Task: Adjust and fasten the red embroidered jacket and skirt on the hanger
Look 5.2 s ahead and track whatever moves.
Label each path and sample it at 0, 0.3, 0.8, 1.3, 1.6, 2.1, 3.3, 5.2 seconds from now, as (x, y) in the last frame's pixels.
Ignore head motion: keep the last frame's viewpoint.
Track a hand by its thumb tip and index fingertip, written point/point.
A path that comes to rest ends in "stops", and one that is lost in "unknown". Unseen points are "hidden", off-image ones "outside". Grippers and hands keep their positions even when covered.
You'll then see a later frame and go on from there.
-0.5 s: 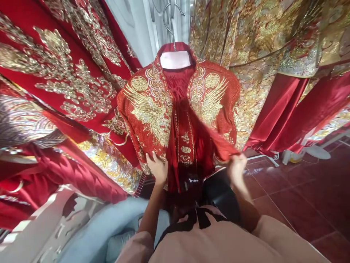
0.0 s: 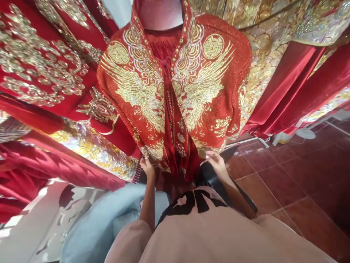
red jacket with gold embroidery: (174, 95) (174, 89) (173, 90) (174, 92) (174, 93) (173, 94) (174, 93) (173, 103)
left hand: (148, 158)/(147, 155) (153, 158)/(154, 159) (159, 169)/(157, 166) (175, 164)/(170, 160) (180, 161)/(176, 157) (180, 161)/(178, 157) (180, 159)/(179, 161) unknown

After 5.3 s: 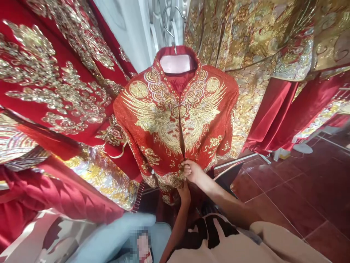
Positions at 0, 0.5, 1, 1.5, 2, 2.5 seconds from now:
right hand: (183, 165)/(183, 165) (183, 101)/(181, 103) (227, 85)/(228, 76) (228, 73)/(216, 85) (218, 76)/(210, 78) (226, 74)/(215, 86)

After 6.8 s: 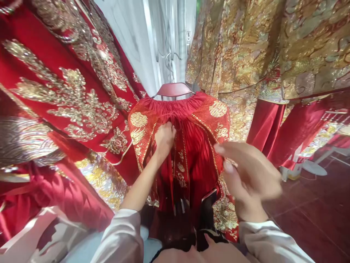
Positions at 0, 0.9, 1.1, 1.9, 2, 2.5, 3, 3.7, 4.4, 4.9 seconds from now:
red pleated skirt with gold trim: (179, 150) (177, 148) (180, 149) (178, 150) (177, 149) (176, 146) (174, 145) (174, 144) (175, 143) (177, 147)
left hand: (172, 129)/(172, 130) (177, 182)/(177, 185) (179, 149)/(178, 141) (175, 130)/(173, 133) (175, 129)/(174, 131) (173, 124)/(174, 127) (169, 127)/(170, 128) (170, 127)/(175, 126) (175, 134)/(182, 118) (169, 139)/(170, 137)
right hand: (214, 154)/(201, 147) (188, 120)/(183, 119) (186, 124)/(183, 123) (179, 127)/(178, 128) (180, 126)/(179, 128) (179, 126)/(176, 127) (173, 125)/(170, 127) (175, 131)/(173, 133) (190, 127)/(194, 128) (184, 142)/(182, 141)

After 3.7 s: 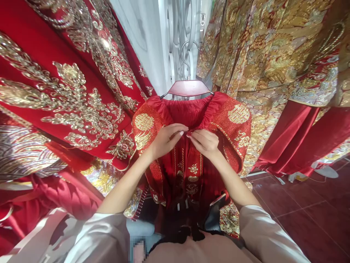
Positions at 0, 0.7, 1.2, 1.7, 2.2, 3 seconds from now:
left hand: (185, 133)/(190, 131) (189, 140)/(198, 121) (180, 143)/(181, 141) (183, 147)/(180, 150) (186, 148)/(183, 149) (185, 148)/(180, 150)
right hand: (190, 137)/(186, 139) (210, 136)/(214, 137) (199, 149)/(196, 147) (188, 147)/(187, 151) (193, 153)/(189, 153) (190, 149)/(186, 149)

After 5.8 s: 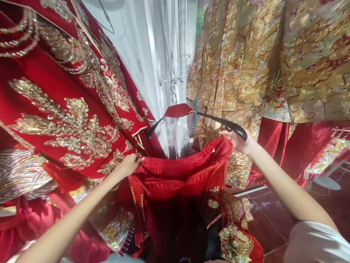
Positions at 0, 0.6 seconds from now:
red pleated skirt with gold trim: (180, 194) (187, 187)
left hand: (141, 158)/(140, 162) (139, 147)/(138, 147)
right hand: (228, 125)/(221, 133) (244, 122)/(247, 129)

